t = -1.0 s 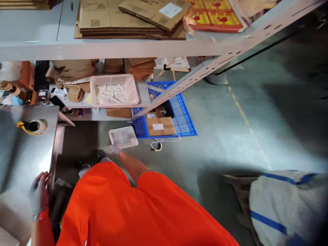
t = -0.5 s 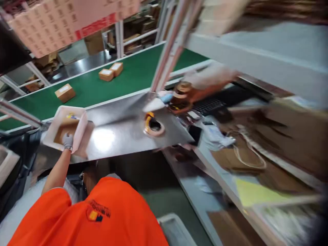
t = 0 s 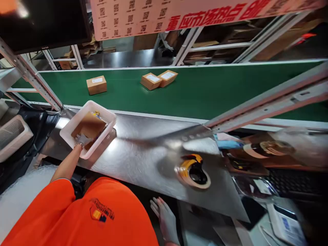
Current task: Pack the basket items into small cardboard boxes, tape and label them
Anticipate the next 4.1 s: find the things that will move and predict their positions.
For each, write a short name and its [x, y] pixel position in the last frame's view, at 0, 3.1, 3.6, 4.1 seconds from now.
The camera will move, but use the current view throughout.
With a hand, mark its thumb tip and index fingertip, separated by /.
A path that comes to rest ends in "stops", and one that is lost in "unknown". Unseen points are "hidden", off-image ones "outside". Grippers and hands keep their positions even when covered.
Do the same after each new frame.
small cardboard box: [88, 128] [148, 157] [149, 160] [150, 163]
left hand: [94, 138]/[85, 135] [145, 158]/[128, 144] unknown
right hand: [159, 198]/[159, 198] [169, 152]/[162, 155] [173, 163]/[174, 158] [178, 173]/[196, 170]

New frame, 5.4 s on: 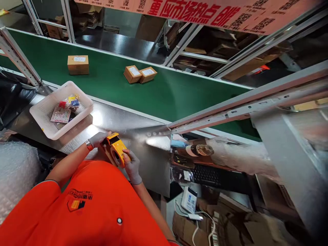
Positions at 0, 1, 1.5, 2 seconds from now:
yellow tape dispenser: [118, 148] [117, 152] [116, 150] [137, 177]
left hand: [112, 130]/[110, 140] [106, 132]/[99, 137] [104, 142]/[109, 135] [106, 149]/[116, 142]
right hand: [124, 153]/[122, 152] [119, 159]/[120, 154] [117, 157]/[118, 152] [136, 183]/[135, 176]

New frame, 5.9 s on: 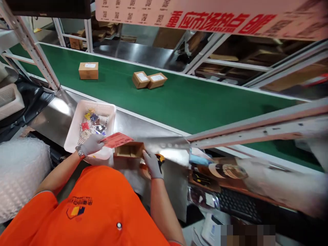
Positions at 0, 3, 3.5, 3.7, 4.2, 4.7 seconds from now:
small cardboard box: [129, 154] [122, 149] [122, 149] [122, 149] [125, 149] [137, 151]
bunch of red and yellow bagged parts: [87, 121] [91, 128] [130, 149] [129, 150] [127, 151] hidden
bunch of blue and dark bagged parts: [99, 124] [99, 124] [99, 127] [99, 129] [98, 132] [132, 149]
right hand: [142, 150]/[139, 147] [95, 135]/[93, 131] [134, 155]/[130, 145] unknown

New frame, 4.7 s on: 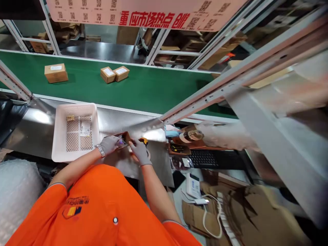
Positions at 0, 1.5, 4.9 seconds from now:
small cardboard box: [124, 142] [114, 141] [110, 145]
left hand: [119, 148]/[120, 144] [76, 118]/[76, 119] [103, 141]/[101, 138]
right hand: [130, 142]/[128, 140] [106, 146]/[103, 148] [117, 145]/[117, 143]

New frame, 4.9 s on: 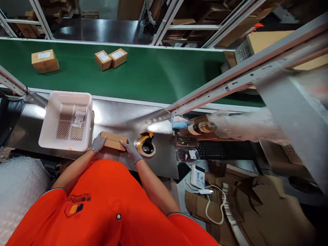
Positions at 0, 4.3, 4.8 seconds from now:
small cardboard box: [113, 141] [116, 144] [129, 148]
yellow tape dispenser: [146, 144] [142, 172] [151, 161]
left hand: [106, 136]/[103, 132] [127, 161]/[137, 157] [122, 154]/[132, 141]
right hand: [120, 141]/[121, 138] [141, 177]/[140, 167] [156, 172]/[150, 160]

